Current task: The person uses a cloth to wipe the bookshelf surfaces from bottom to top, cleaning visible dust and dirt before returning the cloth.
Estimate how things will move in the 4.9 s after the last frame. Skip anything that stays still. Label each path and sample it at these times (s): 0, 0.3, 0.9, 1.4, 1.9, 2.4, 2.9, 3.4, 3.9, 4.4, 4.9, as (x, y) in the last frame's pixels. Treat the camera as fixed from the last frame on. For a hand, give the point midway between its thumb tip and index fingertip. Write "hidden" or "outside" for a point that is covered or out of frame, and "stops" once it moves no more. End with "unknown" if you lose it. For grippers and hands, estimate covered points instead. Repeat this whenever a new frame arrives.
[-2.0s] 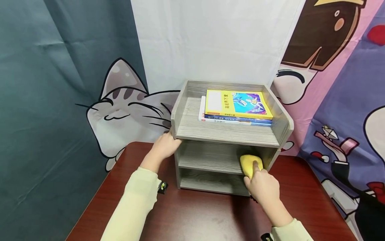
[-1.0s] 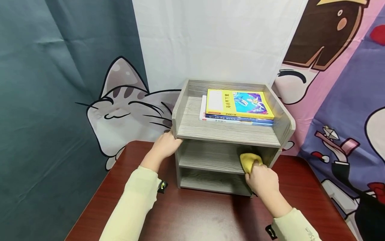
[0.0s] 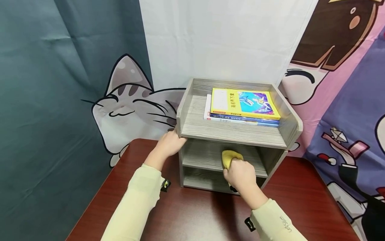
yellow cleaning cloth: (230, 158) (240, 159) (245, 159) (222, 156) (211, 155) (203, 154) (195, 152) (193, 153) (189, 158) (188, 155) (185, 158)
left hand: (185, 129) (185, 130) (186, 130) (185, 130) (185, 131) (185, 131) (185, 131) (186, 132) (180, 117) stops
right hand: (230, 171) (241, 172) (244, 173) (221, 169) (209, 167) (201, 166) (193, 165) (191, 166) (188, 166) (184, 166) (182, 163)

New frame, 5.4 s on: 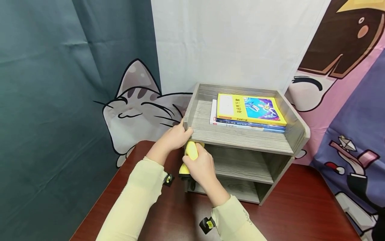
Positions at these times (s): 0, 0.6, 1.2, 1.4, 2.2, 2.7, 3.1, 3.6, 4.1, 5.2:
yellow cleaning cloth: (190, 156) (191, 161) (190, 156) (190, 156) (242, 170) (284, 124) (286, 126) (282, 130) (283, 127) (272, 137)
right hand: (188, 155) (188, 166) (188, 156) (187, 158) (241, 165) (289, 135) (293, 133) (289, 136) (291, 139) (274, 147)

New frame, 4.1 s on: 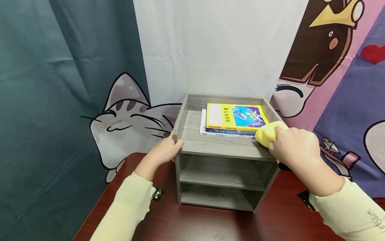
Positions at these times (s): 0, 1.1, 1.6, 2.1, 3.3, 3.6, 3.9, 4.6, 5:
yellow cleaning cloth: (269, 133) (260, 143) (230, 141) (193, 138) (250, 143) (234, 142) (223, 140) (195, 138) (186, 136)
left hand: (179, 133) (181, 134) (183, 145) (183, 147) (183, 146) stops
right hand: (278, 144) (262, 153) (229, 146) (193, 144) (251, 158) (233, 158) (220, 157) (193, 155) (183, 151)

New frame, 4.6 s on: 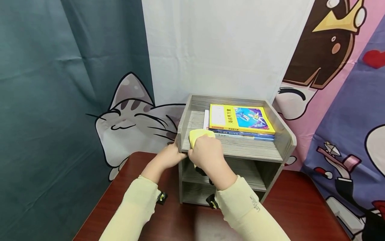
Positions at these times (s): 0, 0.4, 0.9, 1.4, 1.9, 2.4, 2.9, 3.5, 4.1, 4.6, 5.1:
yellow cleaning cloth: (199, 137) (190, 136) (188, 138) (187, 137) (189, 132) (191, 123) (192, 117) (193, 113) (194, 107) (192, 111) (189, 128)
left hand: (186, 145) (183, 145) (182, 150) (180, 152) (183, 146) stops
right hand: (196, 153) (186, 150) (185, 143) (185, 143) (188, 142) (190, 132) (191, 124) (194, 117) (195, 106) (192, 111) (188, 128)

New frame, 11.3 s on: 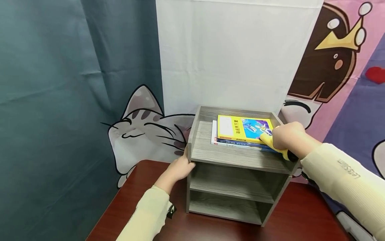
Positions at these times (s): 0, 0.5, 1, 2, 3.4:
yellow cleaning cloth: (269, 141) (270, 148) (270, 156) (297, 205) (281, 201)
left hand: (191, 153) (191, 152) (190, 153) (190, 155) (181, 187)
right hand: (280, 143) (281, 156) (281, 164) (305, 211) (277, 202)

